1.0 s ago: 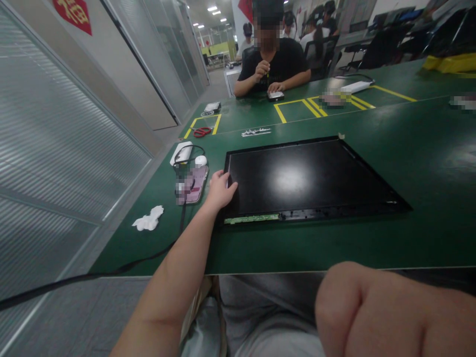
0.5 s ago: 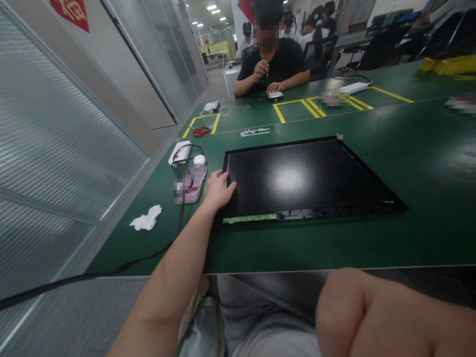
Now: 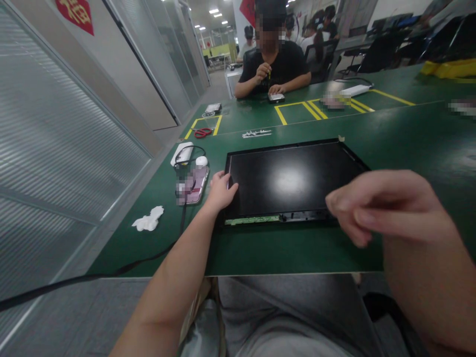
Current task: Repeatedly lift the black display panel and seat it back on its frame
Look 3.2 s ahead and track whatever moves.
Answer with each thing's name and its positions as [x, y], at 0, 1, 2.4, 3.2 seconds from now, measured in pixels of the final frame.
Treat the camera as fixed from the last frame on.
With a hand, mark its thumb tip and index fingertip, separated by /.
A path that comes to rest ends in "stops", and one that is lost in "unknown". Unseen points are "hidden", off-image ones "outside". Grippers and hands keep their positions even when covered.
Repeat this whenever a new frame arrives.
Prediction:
left hand: [235, 185]/[232, 176] [225, 185]/[226, 170] [229, 170]/[219, 165] [229, 168]/[226, 167]
right hand: [344, 196]/[322, 189] [362, 171]/[358, 165] stops

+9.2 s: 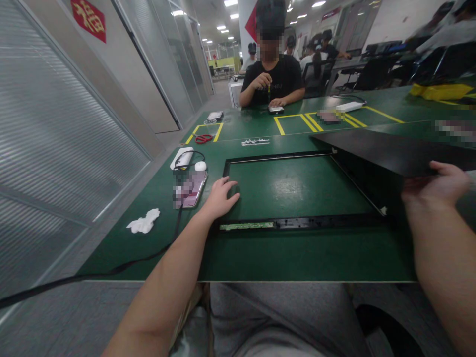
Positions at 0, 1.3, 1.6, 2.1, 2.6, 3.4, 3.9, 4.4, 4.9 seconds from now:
black display panel: [405, 156] [312, 175] [300, 175] [294, 174] [293, 175] [293, 176] [292, 177] [292, 178] [293, 181]
left hand: [238, 195]/[237, 185] [227, 177]/[228, 167] [229, 181]/[227, 164] [228, 182]/[223, 164] [230, 184]/[222, 166] [235, 185]/[224, 170] [237, 189]/[230, 176] [234, 190]/[226, 176] [234, 190]/[226, 177]
right hand: [428, 167]/[434, 166] [385, 169]/[375, 164] [371, 178]/[362, 164] [358, 180]/[353, 166] [354, 181]/[349, 166] [353, 181]/[349, 166] stops

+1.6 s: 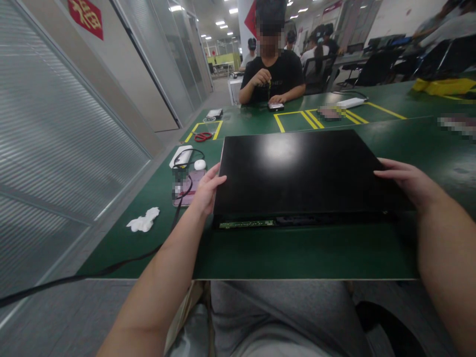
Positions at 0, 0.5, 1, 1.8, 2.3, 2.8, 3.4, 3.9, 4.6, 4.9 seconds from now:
black display panel: [300, 173] [294, 171] [293, 173] [293, 174] [292, 175] [292, 176] [293, 179] stops
left hand: [228, 179]/[226, 162] [228, 180]/[222, 162] [230, 181]/[222, 164] [234, 183]/[223, 168] [236, 186]/[229, 174] [233, 188]/[225, 173] [233, 187]/[225, 175] [233, 188]/[227, 178] stops
right hand: [372, 174]/[363, 161] [359, 177]/[354, 163] [355, 178]/[350, 163] [353, 178]/[350, 163] stops

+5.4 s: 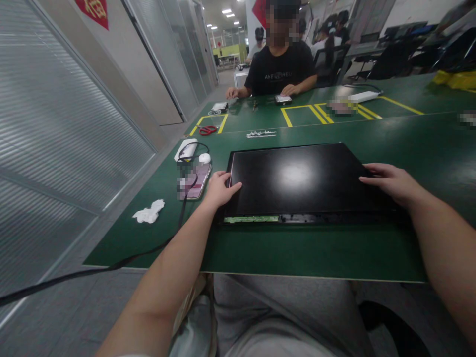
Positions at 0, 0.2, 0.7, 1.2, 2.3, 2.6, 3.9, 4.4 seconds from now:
left hand: [240, 185]/[232, 176] [240, 185]/[232, 176] [240, 185]/[231, 174] [240, 185]/[232, 176] [238, 184]/[231, 176] [238, 184]/[231, 176] [236, 183]/[232, 173] [230, 182]/[233, 176]

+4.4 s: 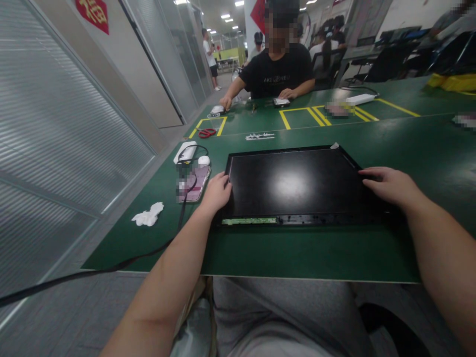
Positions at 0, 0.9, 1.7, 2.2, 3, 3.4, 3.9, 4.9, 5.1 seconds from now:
left hand: [230, 184]/[232, 178] [225, 183]/[231, 177] [226, 183]/[231, 175] [226, 185]/[232, 174] [229, 179]/[227, 168] [232, 175]/[225, 167] [233, 172]/[228, 168] [235, 171]/[236, 166] [240, 176]/[238, 165]

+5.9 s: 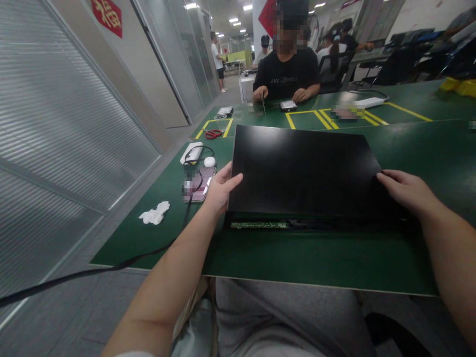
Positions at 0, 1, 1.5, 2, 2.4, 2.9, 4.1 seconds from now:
black display panel: [306, 173] [338, 173] [398, 152] [415, 156] [429, 159] [423, 157] [419, 157]
left hand: [246, 177]/[242, 159] [239, 171]/[243, 165] [238, 190]/[241, 178] [239, 191]/[243, 179] [240, 191]/[243, 181] stops
right hand: [374, 177]/[376, 176] [430, 167]/[427, 166] [448, 162]/[441, 158] unknown

